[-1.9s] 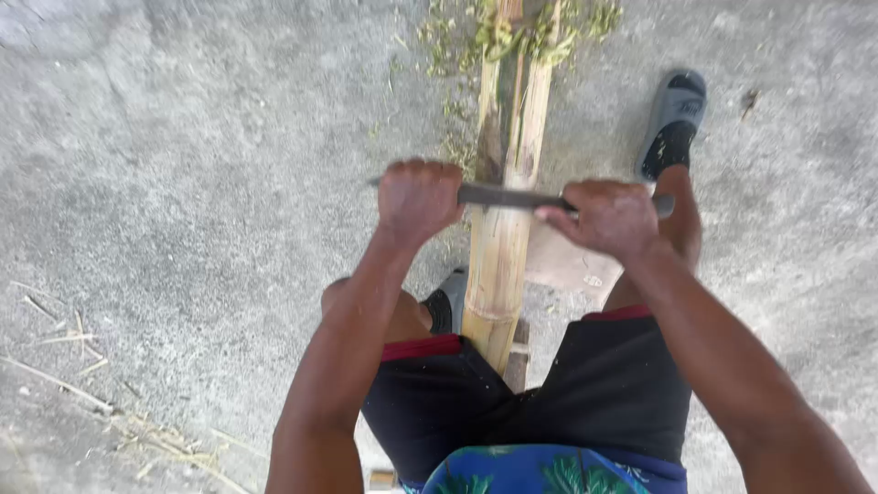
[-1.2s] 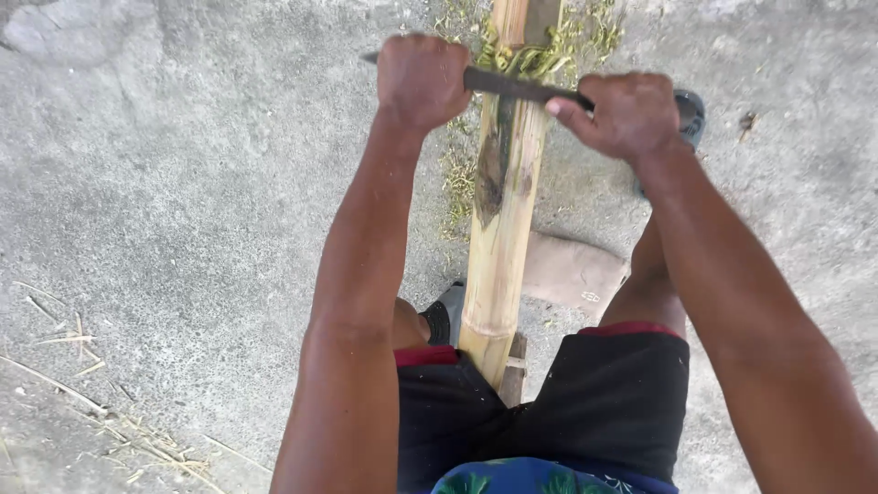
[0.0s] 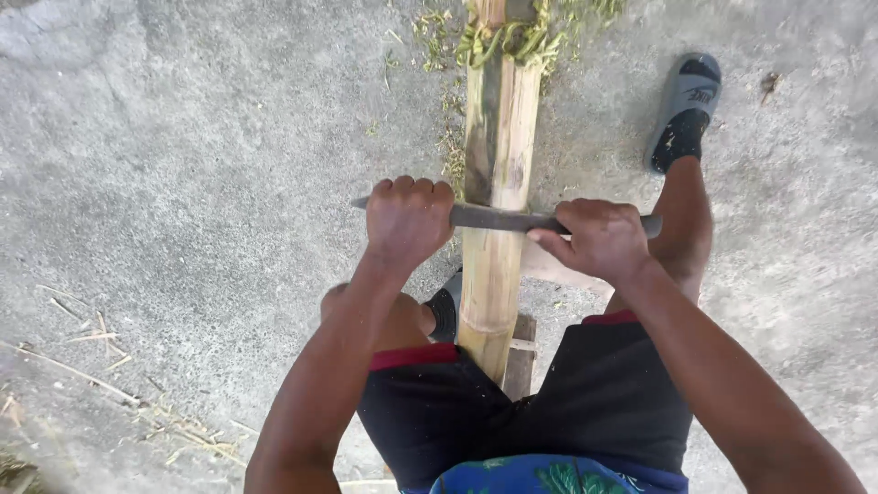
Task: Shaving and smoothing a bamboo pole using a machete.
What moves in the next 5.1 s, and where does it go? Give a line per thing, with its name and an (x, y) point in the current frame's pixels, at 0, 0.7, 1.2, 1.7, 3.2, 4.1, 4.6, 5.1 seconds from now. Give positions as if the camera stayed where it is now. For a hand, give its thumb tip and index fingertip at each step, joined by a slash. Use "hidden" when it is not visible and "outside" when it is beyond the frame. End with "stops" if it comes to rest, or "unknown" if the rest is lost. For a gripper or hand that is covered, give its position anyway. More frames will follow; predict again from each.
machete with a dark handle: (508, 220) (523, 78) (513, 197) (540, 71) (549, 186) (543, 39) (518, 195) (559, 72)
left hand: (440, 193)/(428, 207) (447, 47)/(437, 52) (433, 174)/(421, 194) (452, 72)/(447, 72) (464, 197)/(453, 197) (441, 45)/(435, 47) (432, 200)/(427, 208) (448, 81)/(438, 96)
right hand: (532, 229)/(574, 225) (564, 101)/(610, 101) (525, 209)/(570, 202) (557, 94)/(611, 86) (609, 155)/(659, 168) (636, 38)/(663, 43) (586, 165)/(601, 172) (641, 75)/(667, 69)

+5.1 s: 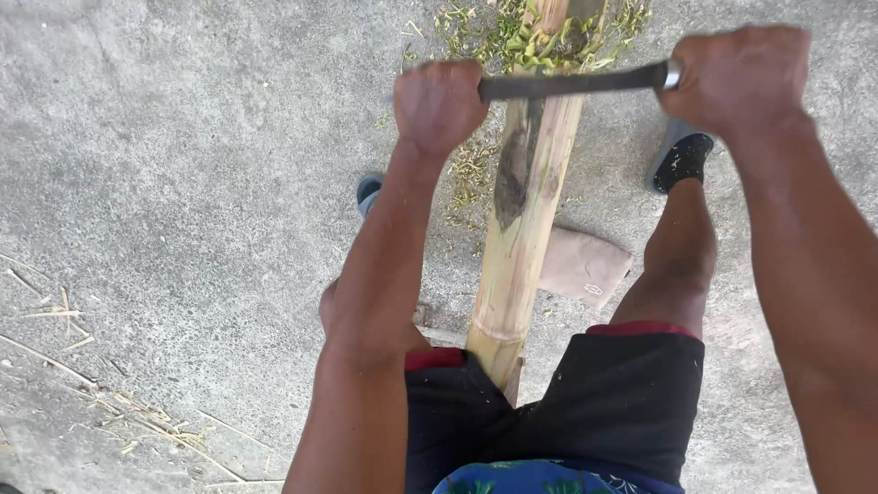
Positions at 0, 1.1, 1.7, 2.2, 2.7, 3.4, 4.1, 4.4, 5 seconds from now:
machete with a dark handle: (590, 84) (554, 130) (577, 34) (580, 41) (683, 22) (543, 101) (600, 45) (592, 66) (522, 137)
left hand: (476, 82)/(465, 96) (580, 188)/(510, 153) (582, 191)/(506, 149) (583, 189)/(515, 152) (583, 192)/(513, 148) (582, 197)/(509, 150) stops
right hand: (668, 95)/(694, 90) (633, 150)/(636, 143) (652, 105)/(666, 104) (660, 103)/(679, 103) (677, 100)/(696, 99) (622, 129)/(631, 131) (634, 124)/(644, 124) (627, 112)/(633, 126) (601, 127)/(610, 139)

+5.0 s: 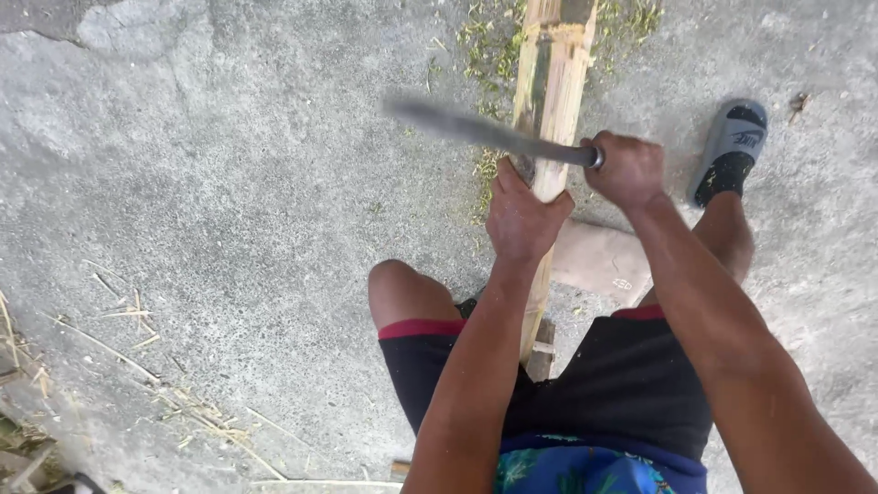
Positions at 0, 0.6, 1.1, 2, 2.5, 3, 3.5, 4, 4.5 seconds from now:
machete with a dark handle: (521, 143) (552, 112) (520, 127) (527, 126) (523, 142) (523, 136) (572, 72) (582, 78) (538, 134)
right hand: (596, 130)/(607, 141) (613, 125)/(629, 138) (607, 108)/(615, 117) (558, 154)/(594, 164) (556, 163)/(593, 171) (559, 144)/(595, 149) (580, 111)/(598, 137) (595, 112)/(604, 143) (570, 157)/(604, 167)

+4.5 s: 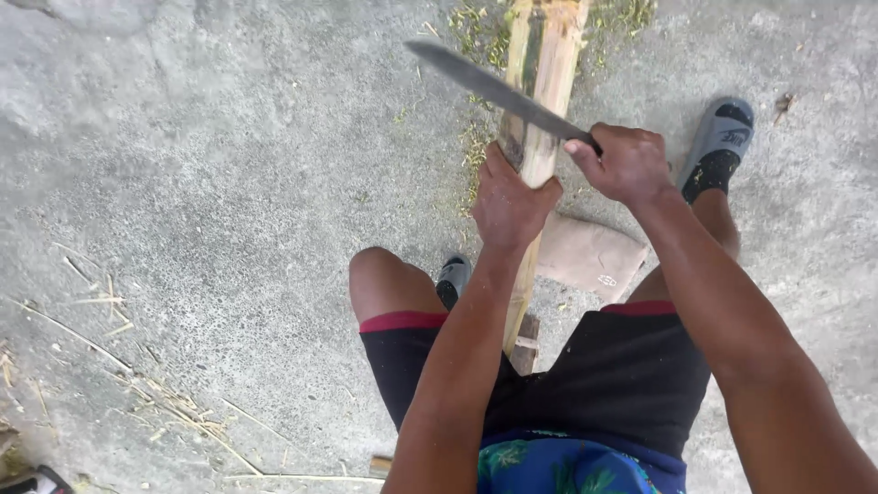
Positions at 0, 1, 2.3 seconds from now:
machete with a dark handle: (535, 114) (585, 49) (600, 24)
left hand: (553, 180)/(491, 140) (564, 170)/(506, 153) (582, 167)/(501, 155)
right hand: (567, 139)/(600, 152) (599, 91)/(606, 101) (609, 42)/(621, 50)

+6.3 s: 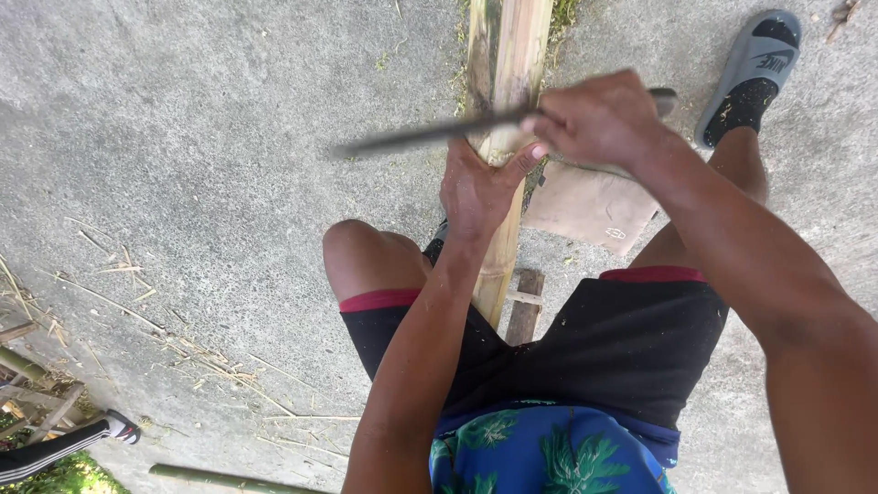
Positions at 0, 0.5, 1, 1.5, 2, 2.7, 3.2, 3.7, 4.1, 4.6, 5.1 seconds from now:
machete with a dark handle: (501, 121) (526, 10) (525, 23) (523, 35) (517, 40) (539, 37) (519, 57) (473, 141) (520, 102) (544, 102) (562, 85)
left hand: (549, 152)/(474, 132) (548, 152)/(473, 134) (552, 148)/(477, 131) (550, 150)/(476, 133) (546, 151)/(472, 131) (548, 153)/(471, 134) (546, 151)/(473, 130) (549, 151)/(486, 137) (558, 134)/(484, 126) (566, 132)/(496, 116) (573, 131)/(502, 112)
right hand: (531, 122)/(566, 124) (560, 35)/(585, 51) unknown

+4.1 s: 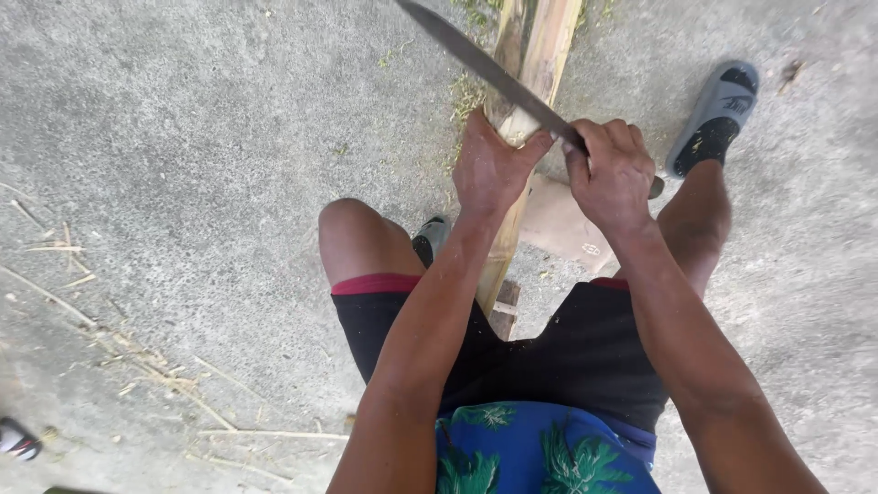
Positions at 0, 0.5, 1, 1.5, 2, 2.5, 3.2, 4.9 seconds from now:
machete with a dark handle: (528, 102) (549, 106) (567, 92) (589, 27) (586, 71) outside (600, 64) hidden
left hand: (560, 135)/(488, 123) (568, 134)/(502, 114) (574, 134)/(508, 111) (575, 133)/(510, 114) (575, 136)/(508, 117) (579, 136)/(514, 119) stops
right hand: (567, 143)/(574, 129) (561, 111)/(605, 111) (564, 105)/(616, 101) (609, 55)/(662, 56) (603, 57)/(649, 52) outside (595, 84)/(649, 80) unknown

